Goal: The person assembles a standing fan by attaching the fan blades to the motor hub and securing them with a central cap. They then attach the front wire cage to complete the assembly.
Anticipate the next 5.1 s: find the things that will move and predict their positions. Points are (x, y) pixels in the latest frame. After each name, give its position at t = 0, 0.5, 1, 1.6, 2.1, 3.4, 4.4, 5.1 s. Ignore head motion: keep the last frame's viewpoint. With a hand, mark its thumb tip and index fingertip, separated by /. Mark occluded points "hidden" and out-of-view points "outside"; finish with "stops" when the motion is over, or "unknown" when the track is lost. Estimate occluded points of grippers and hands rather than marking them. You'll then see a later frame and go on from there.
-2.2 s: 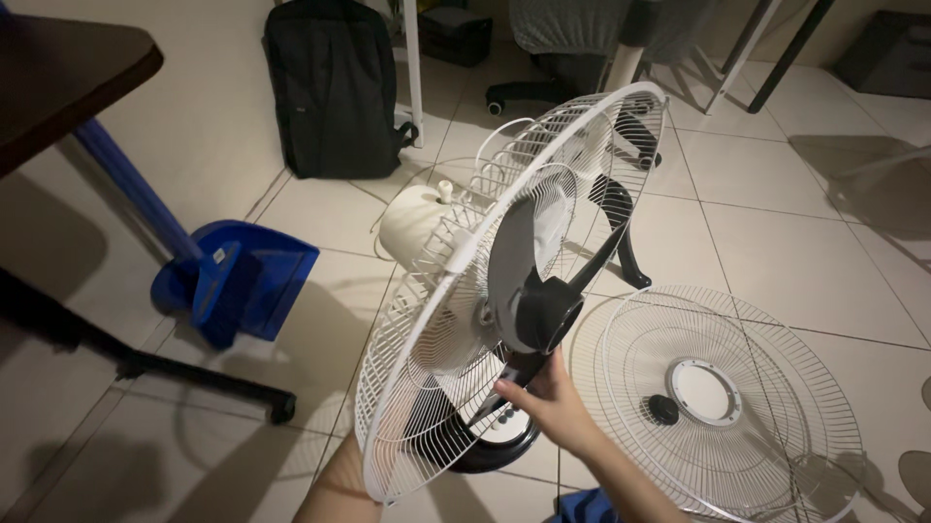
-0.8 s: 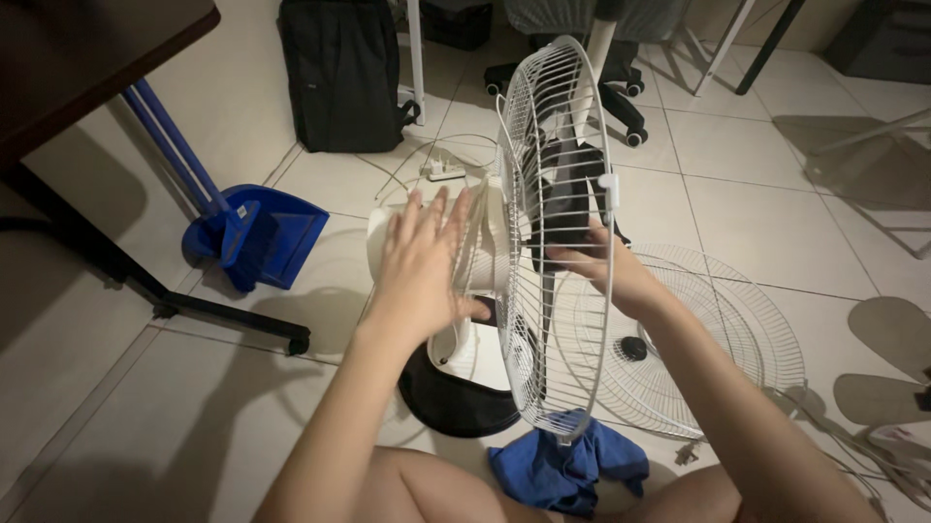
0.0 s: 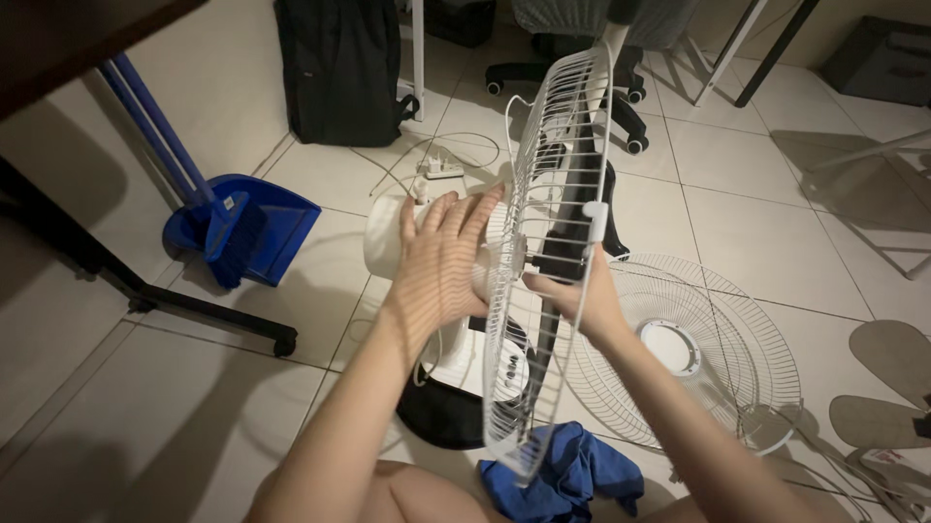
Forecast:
black three-blade fan propeller: (561, 261) (558, 265) (561, 268) (555, 275) (557, 276) (560, 282) (546, 267) (537, 261)
white fan body with rear wire cage: (495, 264) (485, 262) (489, 267) (487, 268) (496, 266) (505, 260) (480, 259) (468, 256)
left hand: (498, 324)/(490, 187) (465, 270)/(480, 192) (453, 242)/(467, 203) (456, 235)/(463, 196) (462, 209)/(461, 189) (387, 302)/(374, 219) (523, 259)/(531, 263) (501, 244)/(511, 241)
right hand: (527, 280)/(559, 232) (525, 279)/(567, 242) (528, 279)/(564, 244) (562, 302)/(546, 294) (560, 305)/(549, 286) (552, 325)/(564, 256) (540, 310)/(552, 237) (543, 304)/(555, 244)

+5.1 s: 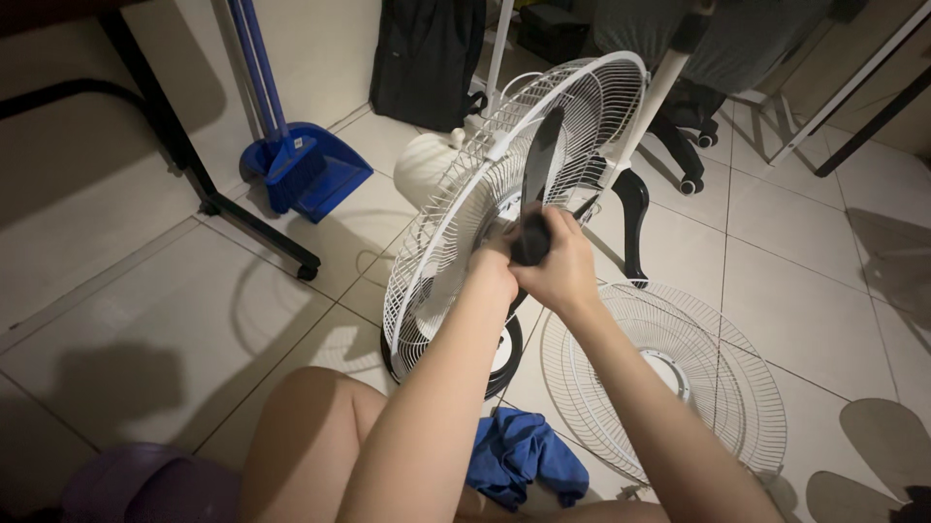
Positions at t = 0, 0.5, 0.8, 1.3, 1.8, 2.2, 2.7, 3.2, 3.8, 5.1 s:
black three-blade fan propeller: (529, 238) (524, 235) (525, 242) (530, 254) (538, 249) (535, 246) (524, 255) (525, 243) (531, 257) (532, 254)
left hand: (508, 224)/(520, 225) (502, 221)/(520, 224) (499, 222)/(517, 227) (521, 233)/(519, 227) (518, 232)/(525, 232) (571, 330)/(561, 333) (488, 283)/(471, 271) (480, 312)/(473, 280) (498, 299)/(513, 269) (520, 343)/(532, 320)
right hand: (514, 265)/(537, 216) (512, 262)/(537, 216) (510, 266)/(537, 210) (514, 285)/(545, 232) (523, 276)/(556, 230) (530, 264)/(558, 236) (550, 233)/(532, 255) (540, 268)/(526, 257) (531, 288)/(564, 249) (555, 261)/(543, 300)

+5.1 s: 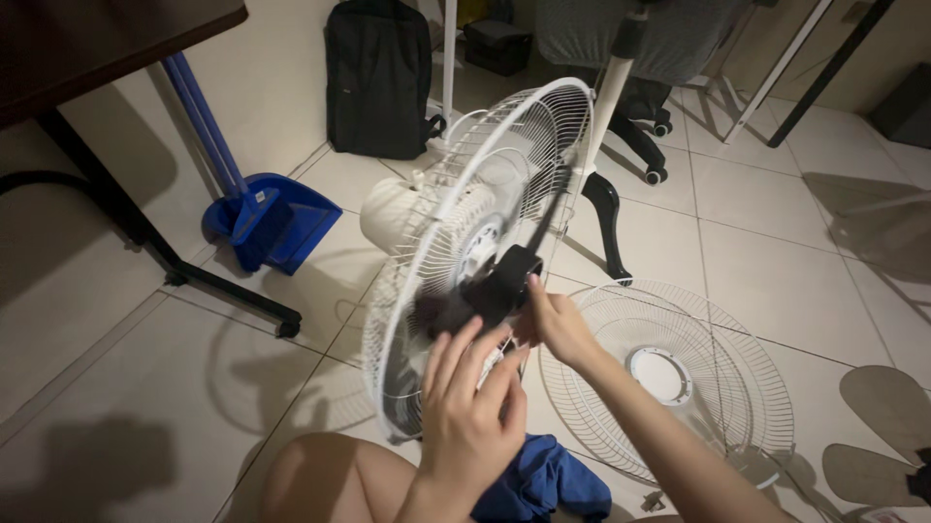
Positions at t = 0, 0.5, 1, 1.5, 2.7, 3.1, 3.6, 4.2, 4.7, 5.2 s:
black three-blade fan propeller: (509, 278) (511, 274) (502, 275) (492, 274) (503, 281) (501, 279) (509, 272) (499, 273) (495, 268) (491, 274)
left hand: (511, 378)/(520, 353) (506, 385)/(518, 366) (492, 383)/(502, 365) (481, 381)/(493, 360) (485, 348)/(490, 309) (496, 388)/(503, 365) (513, 376)/(513, 351) (488, 341)/(487, 334) (476, 273)/(473, 259) (478, 249)/(480, 242)
right hand: (533, 278)/(526, 317) (507, 308)/(524, 253) (530, 245)/(515, 291) (511, 317)/(501, 272) (523, 290)/(539, 282) (509, 318)/(517, 260) (496, 303)/(533, 248) (513, 310)/(521, 250) (487, 308)/(497, 248) (472, 291)/(493, 244)

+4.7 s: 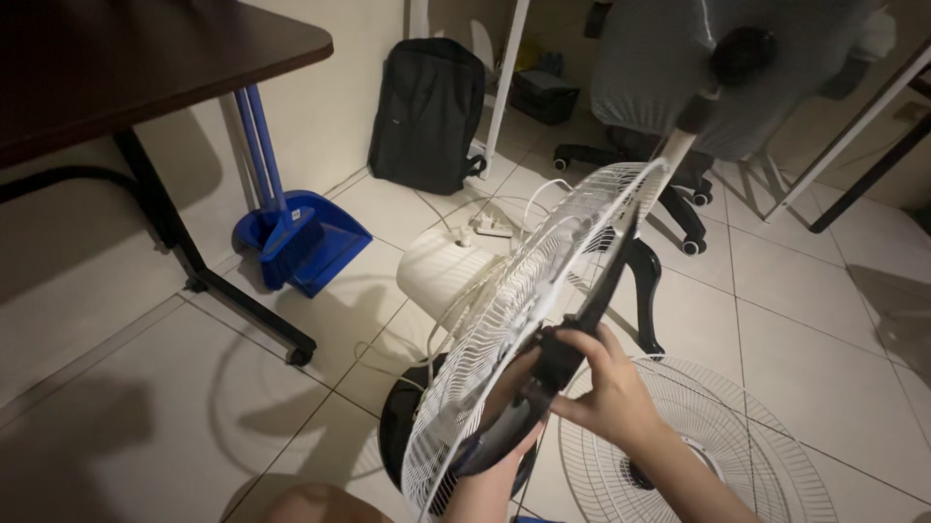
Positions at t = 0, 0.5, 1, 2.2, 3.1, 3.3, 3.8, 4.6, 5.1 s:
left hand: (535, 354)/(531, 336) (540, 327)/(541, 318) (548, 323)/(555, 318) (538, 324)/(557, 326) (534, 323)/(550, 324) (535, 323)/(552, 324) (525, 321)/(540, 320) (518, 315)/(549, 323) (523, 317)/(557, 329)
right hand: (544, 398)/(566, 333) (527, 375)/(564, 329) (539, 373)/(580, 329) (534, 373)/(584, 330) (538, 389)/(584, 340) (537, 387)/(580, 338) (540, 380)/(578, 330) (538, 386)/(577, 331) (535, 389)/(584, 339)

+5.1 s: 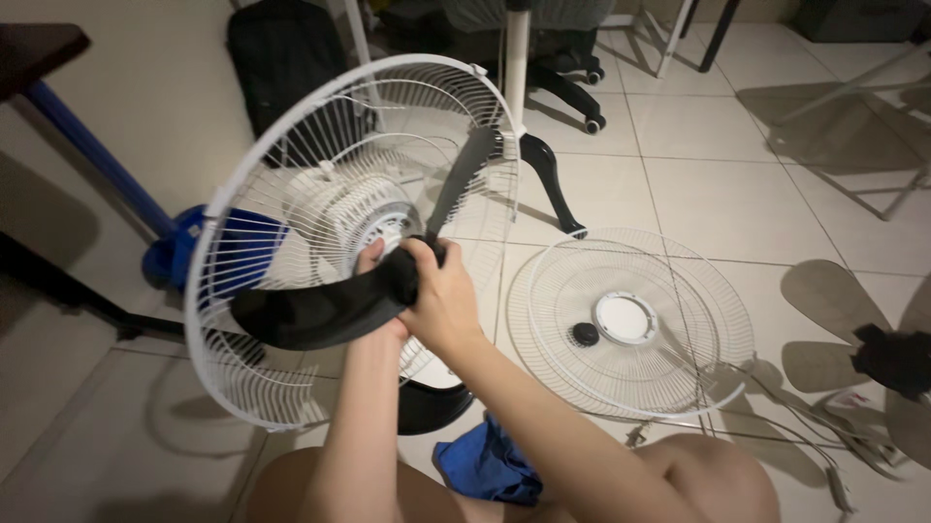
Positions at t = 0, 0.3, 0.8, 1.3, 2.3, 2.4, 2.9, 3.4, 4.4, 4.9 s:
black three-blade fan propeller: (406, 270) (404, 274) (404, 269) (415, 277) (401, 272) (404, 269) (419, 272) (405, 277) (403, 277) (367, 277)
white fan body with rear wire cage: (371, 240) (374, 239) (376, 241) (368, 262) (340, 264) (340, 264) (340, 264) (351, 255) (366, 247) (338, 244)
left hand: (377, 241)/(416, 241) (380, 243)/(416, 244) (382, 237)/(414, 240) (377, 274)/(400, 273) (383, 375)/(368, 354) (385, 358)/(368, 332) (416, 317)/(376, 253) (411, 304)/(337, 235) (396, 315)/(363, 272) (354, 306)/(331, 261)
right hand: (388, 297)/(406, 238) (390, 294)/(404, 236) (383, 283)/(405, 233) (398, 311)/(423, 235) (408, 319)/(423, 237) (415, 313)/(421, 233) (420, 316)/(430, 234) (405, 313)/(411, 243) (418, 295)/(395, 251) (368, 299)/(360, 258)

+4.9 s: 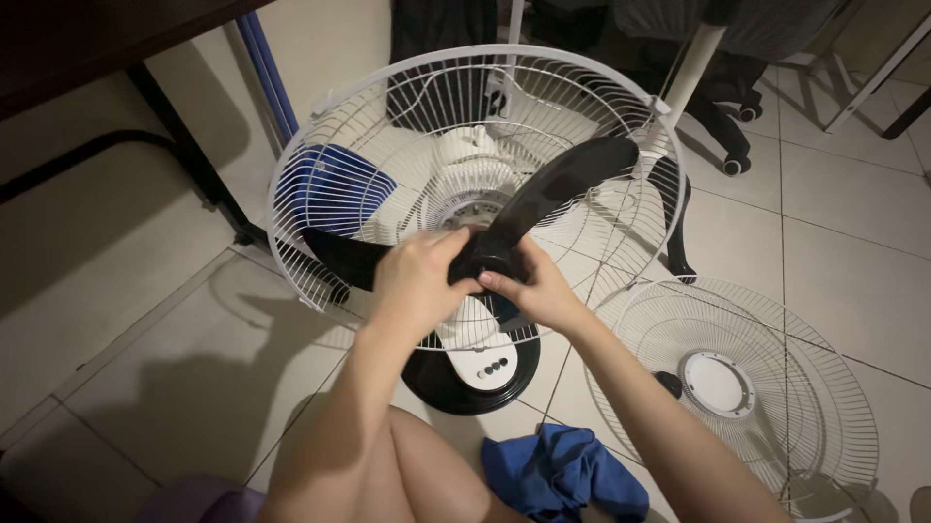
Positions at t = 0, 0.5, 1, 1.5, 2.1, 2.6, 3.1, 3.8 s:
black three-blade fan propeller: (492, 259) (489, 261) (501, 268) (485, 257) (489, 261) (511, 256) (538, 244) (586, 239)
white fan body with rear wire cage: (474, 218) (474, 223) (473, 225) (463, 224) (465, 224) (463, 228) (475, 233) (502, 227)
left hand: (475, 283)/(467, 234) (475, 278)/(466, 238) (456, 266)/(477, 227) (445, 231)/(494, 193) (460, 233)/(503, 199) (451, 315)/(455, 282) (356, 241)/(343, 231) (466, 223)/(436, 208)
right hand: (483, 279)/(486, 237) (481, 281)/(490, 236) (495, 291)/(501, 237) (450, 279)/(511, 229) (458, 284)/(512, 233) (492, 300)/(527, 219) (524, 288)/(541, 221) (551, 274)/(592, 208)

